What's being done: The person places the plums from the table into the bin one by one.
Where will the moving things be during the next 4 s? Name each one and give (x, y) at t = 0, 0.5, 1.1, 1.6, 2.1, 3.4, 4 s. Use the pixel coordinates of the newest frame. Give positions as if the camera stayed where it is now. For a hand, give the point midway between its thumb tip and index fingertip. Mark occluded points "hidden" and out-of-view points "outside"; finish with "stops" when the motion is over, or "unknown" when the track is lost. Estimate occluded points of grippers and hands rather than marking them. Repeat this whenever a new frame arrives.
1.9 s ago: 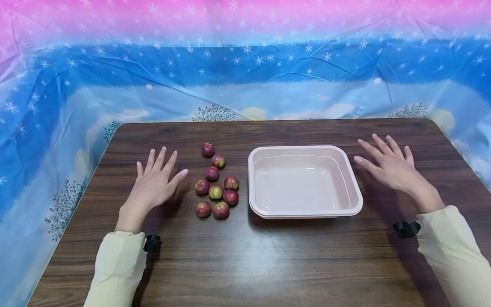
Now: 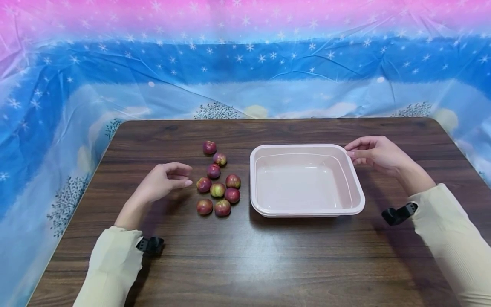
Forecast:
dark red plum: (203, 185) (203, 185) (203, 185) (203, 184) (197, 178) (200, 151) (216, 139)
left hand: (189, 174) (199, 177) (202, 180) (200, 179) (194, 174) (198, 148) (213, 137)

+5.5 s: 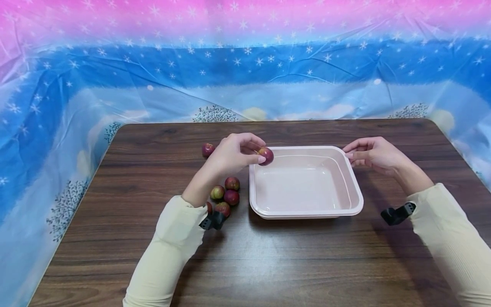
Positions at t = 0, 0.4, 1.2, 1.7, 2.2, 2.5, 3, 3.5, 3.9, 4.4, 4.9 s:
dark red plum: (265, 156) (264, 178) stops
left hand: (260, 153) (261, 149) (253, 146) (245, 147) (237, 149) (231, 153) (219, 163) (210, 175) (206, 186) (202, 191) (202, 198)

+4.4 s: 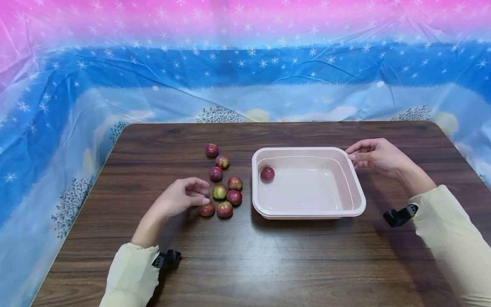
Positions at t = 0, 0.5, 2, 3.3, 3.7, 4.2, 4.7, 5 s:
orange-red plum: (206, 209) (207, 209) (204, 198) (212, 164) (216, 157) (222, 150) (235, 149) (245, 153)
left hand: (206, 191) (205, 198) (201, 188) (210, 156) (212, 151) (218, 143) (231, 143) (241, 147)

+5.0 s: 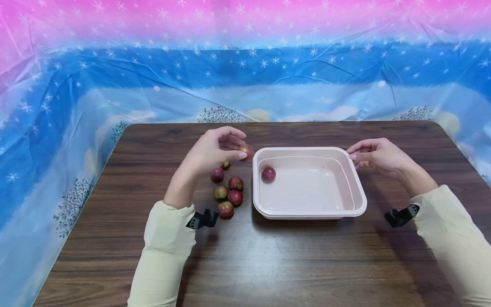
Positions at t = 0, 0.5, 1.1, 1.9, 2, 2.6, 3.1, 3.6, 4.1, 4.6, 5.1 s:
orange-red plum: (245, 153) (261, 162) (329, 208) stops
left hand: (242, 146) (256, 156) (260, 157) (250, 155) (249, 155) (234, 158) (223, 162) (214, 164) (212, 165) stops

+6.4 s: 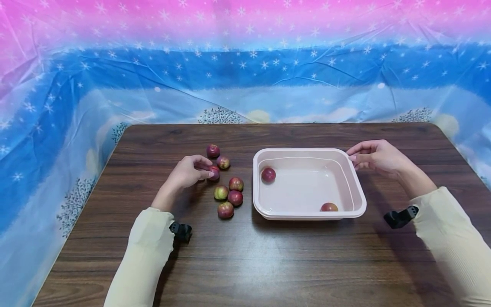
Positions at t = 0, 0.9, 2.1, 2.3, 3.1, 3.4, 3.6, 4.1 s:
purple-red plum: (213, 173) (215, 165) (238, 151) (243, 153) (268, 163) (271, 169) (272, 196) (272, 196)
left hand: (210, 169) (212, 161) (234, 148) (240, 149) (262, 160) (265, 161) (263, 159) (256, 157)

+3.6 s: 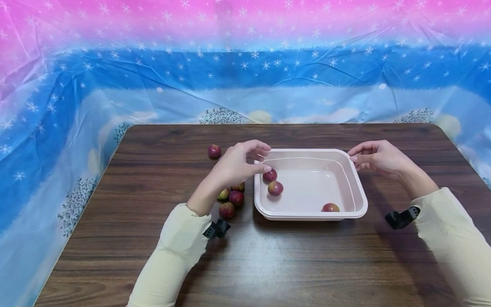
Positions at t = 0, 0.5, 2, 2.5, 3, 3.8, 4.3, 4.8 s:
yellow-green plum: (223, 195) (223, 195) (223, 195) (223, 195) (223, 195) (221, 193) (221, 190) (220, 184)
left hand: (265, 159) (257, 157) (225, 170) (221, 180) (221, 184) (220, 185) (220, 183) (219, 175)

